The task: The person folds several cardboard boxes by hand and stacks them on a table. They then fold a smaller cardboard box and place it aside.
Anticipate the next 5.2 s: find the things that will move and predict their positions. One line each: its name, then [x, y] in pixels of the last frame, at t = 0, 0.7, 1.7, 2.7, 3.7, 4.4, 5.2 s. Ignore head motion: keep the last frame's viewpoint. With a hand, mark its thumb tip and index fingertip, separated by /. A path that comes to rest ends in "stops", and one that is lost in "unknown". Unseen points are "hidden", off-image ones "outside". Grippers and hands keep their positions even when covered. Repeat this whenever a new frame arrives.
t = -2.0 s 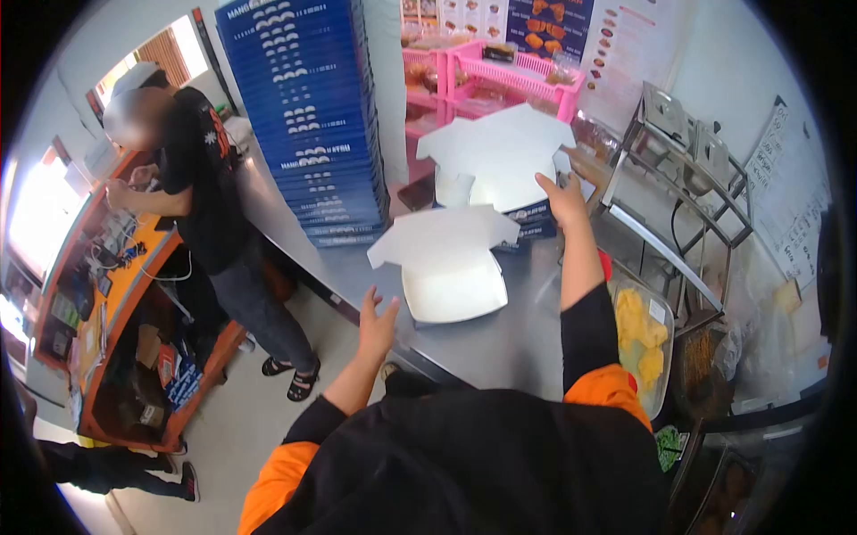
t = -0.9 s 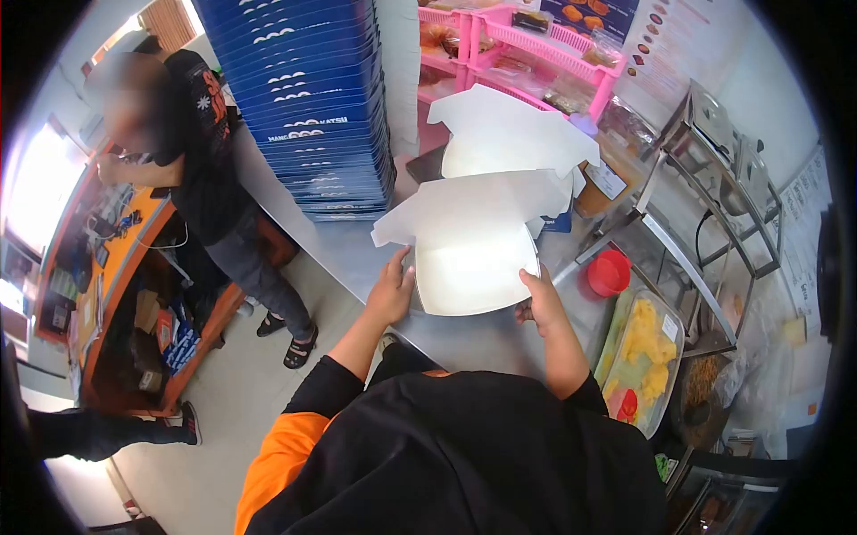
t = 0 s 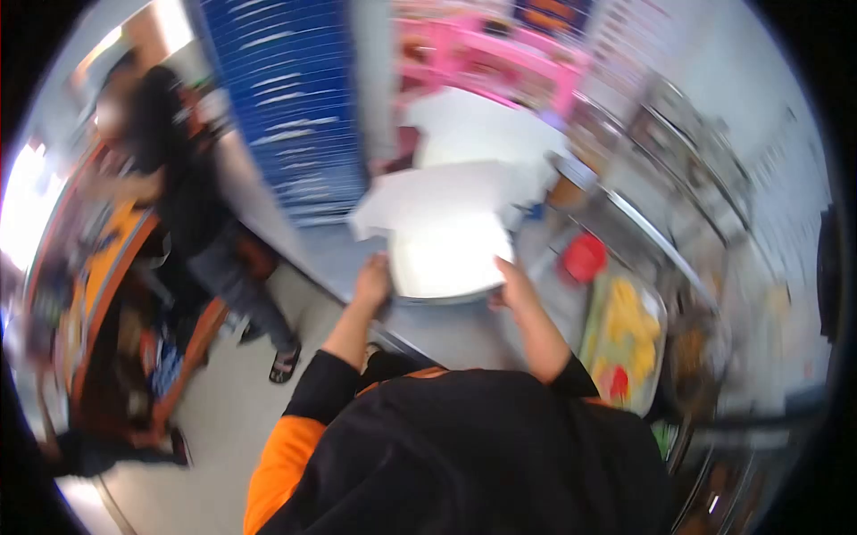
blue and white cardboard food box: [446, 241] [423, 297] [333, 421] [277, 420] [226, 395] [220, 409] [211, 421]
left hand: [382, 255]/[384, 258] [358, 291]/[360, 278] [278, 399]/[293, 395] [255, 425]/[257, 428] [233, 414]/[237, 413] [212, 423]/[210, 424] unknown
right hand: [496, 257]/[496, 256] [492, 345]/[485, 326] [353, 465]/[374, 439] [293, 452]/[310, 427] [225, 410]/[228, 381] [235, 417]/[239, 392] [237, 424]/[239, 426]

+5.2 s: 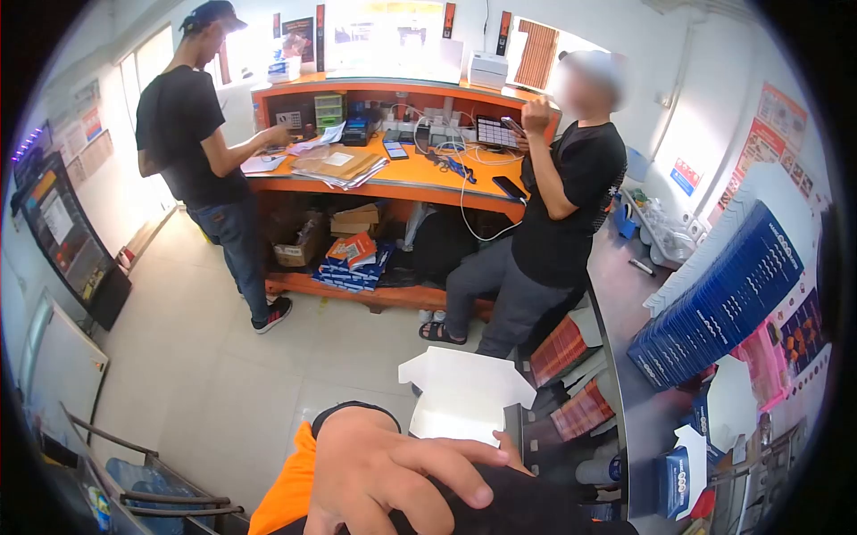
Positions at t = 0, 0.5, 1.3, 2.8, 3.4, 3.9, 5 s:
blue and white cardboard food box: [461, 401] [460, 406] [464, 417] [458, 407] [473, 409] [477, 401] [461, 422]
left hand: outside outside outside outside [411, 357]/[408, 357] [432, 383]/[434, 395] [414, 399]/[418, 391]
right hand: [495, 429]/[480, 427] [498, 431]/[481, 429] [502, 437]/[486, 434] [502, 443]/[486, 440] [508, 438]/[491, 433] [505, 433]/[492, 428] [514, 421]/[501, 417]

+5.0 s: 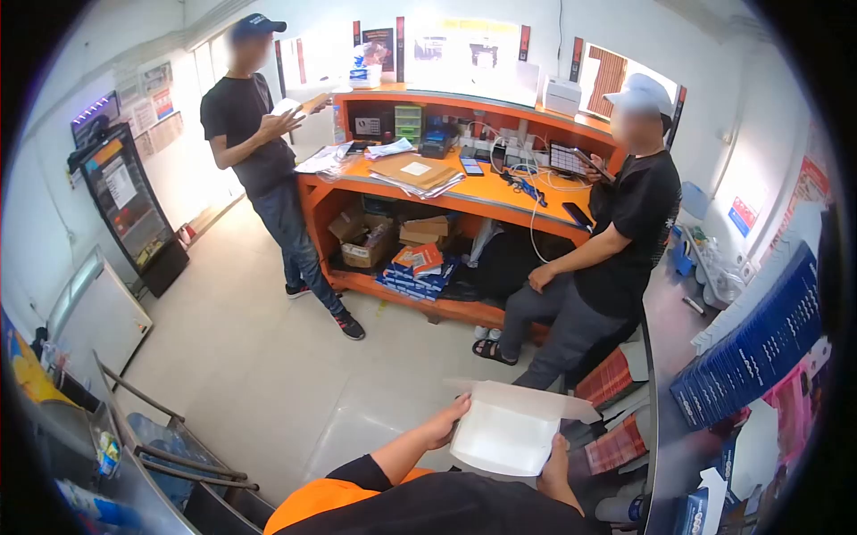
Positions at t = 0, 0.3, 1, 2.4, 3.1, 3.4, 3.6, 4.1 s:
blue and white cardboard food box: [509, 431] [510, 430] [526, 423] [641, 449] [677, 450] [681, 451] [688, 455] [695, 460]
blue and white cardboard food box: [700, 508] [700, 508] [700, 508] [740, 512] [708, 527] [718, 526] stops
left hand: [470, 401]/[473, 396] [469, 403]/[474, 400] [505, 406]/[498, 393] [624, 438]/[630, 448] [653, 441]/[654, 447] [658, 442]/[660, 446] [672, 436]/[662, 439] [676, 456]/[670, 440]
right hand: [558, 436]/[546, 431] [558, 441]/[548, 436] [545, 462]/[563, 446] outside outside outside outside [704, 534]/[701, 533]

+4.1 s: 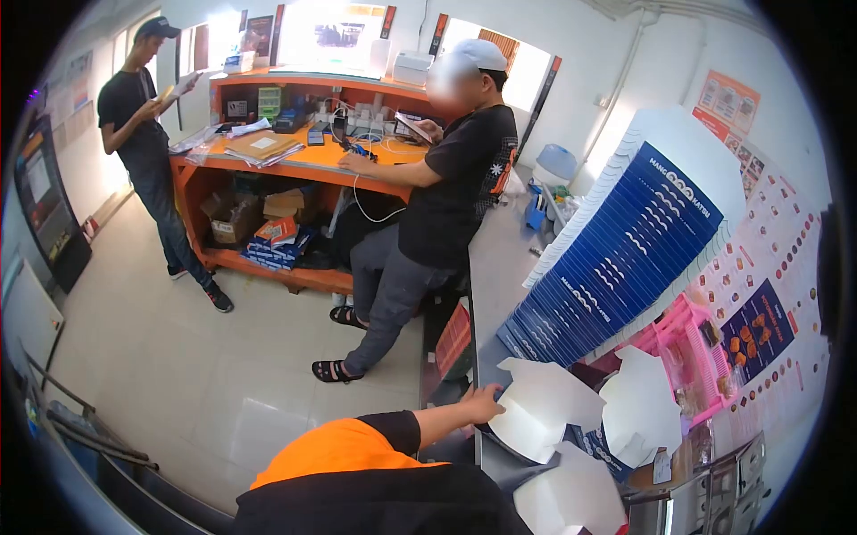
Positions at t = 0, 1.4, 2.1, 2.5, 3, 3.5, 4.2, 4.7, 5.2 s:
blue and white cardboard food box: [538, 415] [563, 446] [550, 451] [543, 450] [554, 424] [508, 402] [578, 440] [566, 443] [562, 436]
blue and white cardboard food box: [568, 498] [565, 484] [577, 490] [573, 491] [579, 490] [628, 480] [607, 403] stops
left hand: [505, 407]/[498, 389] [538, 427]/[531, 421] [519, 416]/[540, 406] [526, 419]/[538, 404] [530, 413]/[541, 403] [474, 386]/[486, 371] [551, 424]/[560, 378] [529, 431]/[538, 377] [531, 427]/[543, 382]
right hand: [566, 509]/[571, 507] [592, 477]/[579, 475] [539, 503]/[560, 490] [530, 504]/[550, 494] [545, 500]/[576, 486] [573, 518]/[578, 526] [563, 495]/[579, 489] [631, 447]/[618, 446] [614, 449]/[604, 449]

